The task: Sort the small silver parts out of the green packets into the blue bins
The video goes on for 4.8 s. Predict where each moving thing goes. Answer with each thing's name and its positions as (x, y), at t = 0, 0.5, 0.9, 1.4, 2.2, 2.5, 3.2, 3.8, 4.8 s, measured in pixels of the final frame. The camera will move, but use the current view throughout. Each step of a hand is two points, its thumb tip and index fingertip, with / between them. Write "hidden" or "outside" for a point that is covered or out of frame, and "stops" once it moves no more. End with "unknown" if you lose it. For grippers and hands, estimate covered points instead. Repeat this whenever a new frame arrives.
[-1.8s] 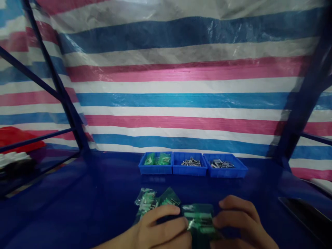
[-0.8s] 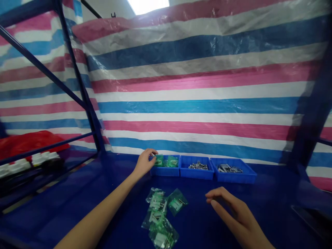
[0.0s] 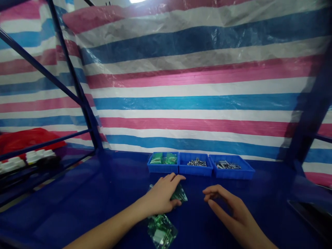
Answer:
green packet of small parts: (179, 194) (196, 210) (197, 204) (203, 214) (174, 158) (173, 158) hidden hidden hidden
green packet of small parts: (163, 232) (163, 232) (163, 232) (163, 232) (163, 232) (163, 232) (162, 237) (199, 208) (205, 217)
left hand: (179, 203)/(188, 181) (201, 214)/(194, 197) (197, 209)/(189, 204) (194, 224)/(201, 230) (176, 151)/(174, 149) (175, 154)/(173, 151) outside/(169, 215) (197, 196)/(197, 186) (193, 222)/(202, 236)
right hand: (210, 198)/(204, 194) (202, 209)/(199, 204) (203, 210)/(203, 207) (217, 217)/(214, 226) (204, 202)/(201, 198) (204, 205)/(201, 200) (204, 208)/(200, 205) (201, 212)/(204, 211) (221, 211)/(218, 224)

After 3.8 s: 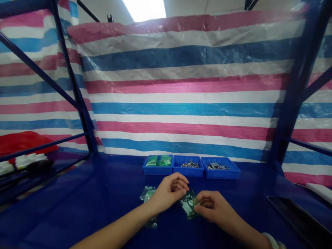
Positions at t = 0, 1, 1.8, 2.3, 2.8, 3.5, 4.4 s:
green packet of small parts: (190, 204) (193, 210) (154, 159) (153, 161) hidden hidden hidden
green packet of small parts: (151, 221) (151, 221) (151, 221) (151, 221) (148, 218) (191, 197) (195, 200)
left hand: (189, 194)/(189, 185) (184, 216)/(192, 227) (152, 157)/(153, 153) (148, 160)/(151, 156) (152, 225)/(154, 201) (191, 192)/(187, 195) (188, 211)/(194, 208)
right hand: (192, 209)/(195, 208) (208, 205)/(205, 216) (200, 194)/(197, 191) (199, 197)/(196, 195) (196, 203)/(193, 201) (192, 204)/(193, 202) (204, 205)/(202, 208)

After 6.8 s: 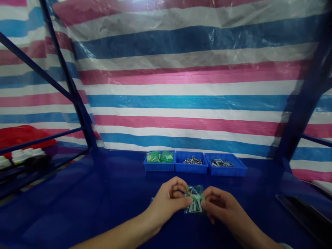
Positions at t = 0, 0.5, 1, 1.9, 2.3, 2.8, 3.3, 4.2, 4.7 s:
green packet of small parts: (195, 199) (201, 213) (193, 200) (154, 157) (155, 158) hidden hidden hidden hidden
green packet of small parts: (155, 214) (155, 214) (155, 214) (155, 214) (155, 214) (180, 206) (197, 197) (205, 214) (167, 145)
left hand: (194, 202)/(188, 193) (190, 220)/(195, 227) (189, 196)/(190, 194) (153, 151)/(153, 150) (152, 157)/(152, 154) (180, 210)/(184, 198) (194, 198)/(189, 191) (199, 212)/(196, 201) (168, 139)/(167, 140)
right hand: (199, 204)/(202, 206) (215, 208)/(210, 216) (203, 204)/(198, 199) (203, 199)/(199, 197) (202, 198)/(198, 197) (197, 206)/(194, 196) (198, 201)/(199, 205) (200, 200)/(196, 204) (204, 189)/(200, 188)

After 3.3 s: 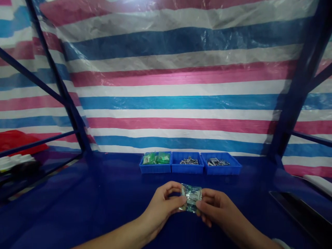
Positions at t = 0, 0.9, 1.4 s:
green packet of small parts: (190, 199) (195, 214) (162, 147)
left hand: (190, 199)/(185, 192) (194, 213)/(191, 203) (163, 141)/(163, 141)
right hand: (194, 202)/(195, 206) (196, 201)/(192, 205) (200, 189)/(195, 188)

